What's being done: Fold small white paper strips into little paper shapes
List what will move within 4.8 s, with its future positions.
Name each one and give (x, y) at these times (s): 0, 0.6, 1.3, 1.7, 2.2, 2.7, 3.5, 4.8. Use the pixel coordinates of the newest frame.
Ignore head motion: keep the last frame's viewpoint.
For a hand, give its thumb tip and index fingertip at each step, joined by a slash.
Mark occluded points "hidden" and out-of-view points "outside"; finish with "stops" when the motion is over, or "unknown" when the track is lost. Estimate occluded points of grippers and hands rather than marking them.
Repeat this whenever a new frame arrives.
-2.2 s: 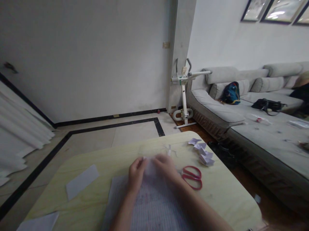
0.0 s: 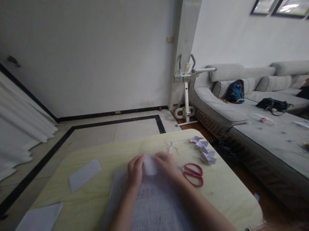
small white paper piece: (150, 165) (152, 163) (154, 162) (153, 161) (153, 159) (153, 157) (155, 154) (148, 158)
left hand: (145, 155)/(146, 160) (149, 156)/(149, 160) (149, 157)/(150, 160) (150, 157)/(149, 163) (149, 157)/(149, 162) (151, 157)/(150, 162) (152, 157)/(152, 159) (146, 155)/(146, 162)
right hand: (154, 157)/(153, 162) (156, 154)/(155, 158) (157, 153)/(158, 158) (158, 153)/(158, 157) (156, 155)/(158, 160) (157, 154)/(159, 159) (160, 151)/(161, 157) (153, 158)/(153, 163)

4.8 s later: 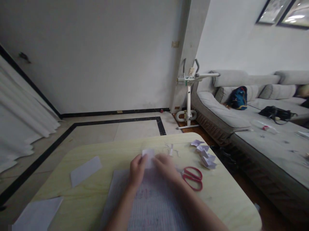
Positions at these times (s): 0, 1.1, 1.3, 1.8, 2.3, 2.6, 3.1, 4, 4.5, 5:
small white paper piece: (148, 158) (152, 163) (152, 161) (153, 162) (152, 164) (153, 162) (155, 158) (152, 160) (152, 160) (153, 158)
left hand: (147, 155)/(146, 162) (151, 159)/(154, 160) (151, 157)/(152, 158) (150, 157)/(150, 161) (147, 156)/(147, 163) (149, 157)/(149, 163) (151, 158)/(152, 160) (147, 157)/(149, 157) stops
right hand: (153, 158)/(153, 164) (159, 156)/(157, 153) (159, 155)/(158, 152) (156, 155)/(157, 160) (155, 157)/(155, 161) (157, 155)/(157, 159) (160, 152)/(159, 156) (156, 158)/(155, 158) stops

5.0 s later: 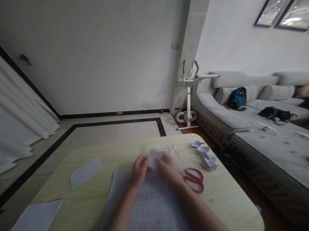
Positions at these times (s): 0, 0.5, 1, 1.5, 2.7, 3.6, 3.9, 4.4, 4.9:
left hand: (149, 159)/(151, 159) (152, 162)/(154, 161) (149, 158)/(151, 161) (152, 161)/(154, 163) (152, 159)/(152, 159) (157, 164)/(159, 158) (157, 162)/(159, 159) (155, 160)/(156, 159) (154, 160)/(155, 164)

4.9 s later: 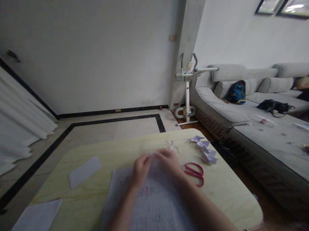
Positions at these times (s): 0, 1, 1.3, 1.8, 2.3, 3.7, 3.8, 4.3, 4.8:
small white paper piece: (154, 160) (154, 161) (153, 160) (153, 160) (154, 159) (153, 155) (152, 155) (152, 155) (155, 153)
left hand: (154, 157)/(155, 160) (152, 157)/(154, 160) (154, 158)/(157, 158) (154, 160)/(158, 159) (154, 158)/(156, 161) (151, 157)/(152, 157) (151, 157)/(152, 158) (151, 157)/(152, 158) (140, 159)/(145, 151)
right hand: (156, 153)/(155, 155) (156, 154)/(157, 158) (155, 156)/(155, 157) (155, 156)/(155, 158) (157, 153)/(156, 153) (157, 155)/(158, 160) (156, 155)/(158, 161) (156, 155)/(157, 160) (159, 152)/(160, 157)

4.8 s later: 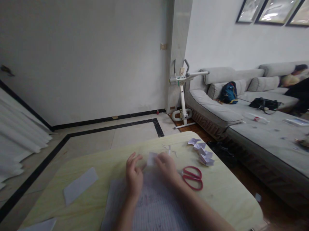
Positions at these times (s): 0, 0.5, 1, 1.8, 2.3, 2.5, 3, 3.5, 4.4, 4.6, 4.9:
left hand: (138, 167)/(142, 158) (140, 162)/(143, 159) (145, 161)/(146, 161) (148, 163)/(149, 168) (147, 163)/(147, 170) (148, 164)/(148, 170) (149, 164)/(149, 171) (148, 163)/(149, 165) (150, 162)/(151, 165) (149, 162)/(151, 166) (150, 163)/(149, 170)
right hand: (156, 158)/(157, 163) (156, 158)/(157, 163) (154, 160)/(156, 166) (152, 163)/(155, 169) (152, 163)/(153, 171) (152, 164)/(153, 171) (156, 161)/(158, 166) (155, 161)/(158, 168) (154, 160)/(154, 166) (154, 160)/(155, 167) (154, 159)/(156, 168)

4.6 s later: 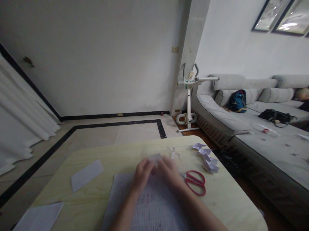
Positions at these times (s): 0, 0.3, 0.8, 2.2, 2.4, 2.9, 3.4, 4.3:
small white paper piece: (155, 159) (154, 160) (155, 159) (156, 161) (157, 159) (157, 162) (154, 163) (156, 166)
left hand: (155, 161)/(155, 166) (155, 162)/(154, 169) (156, 163)/(156, 171) (154, 162)/(154, 156) (156, 163)/(157, 158) (155, 162)/(156, 162) (153, 160)/(153, 162) (154, 163)/(154, 167)
right hand: (159, 159)/(159, 167) (160, 159)/(161, 168) (160, 159)/(160, 166) (159, 160)/(158, 165) (159, 161)/(157, 164) (160, 160)/(161, 157) (159, 161)/(159, 154) (157, 161)/(158, 164)

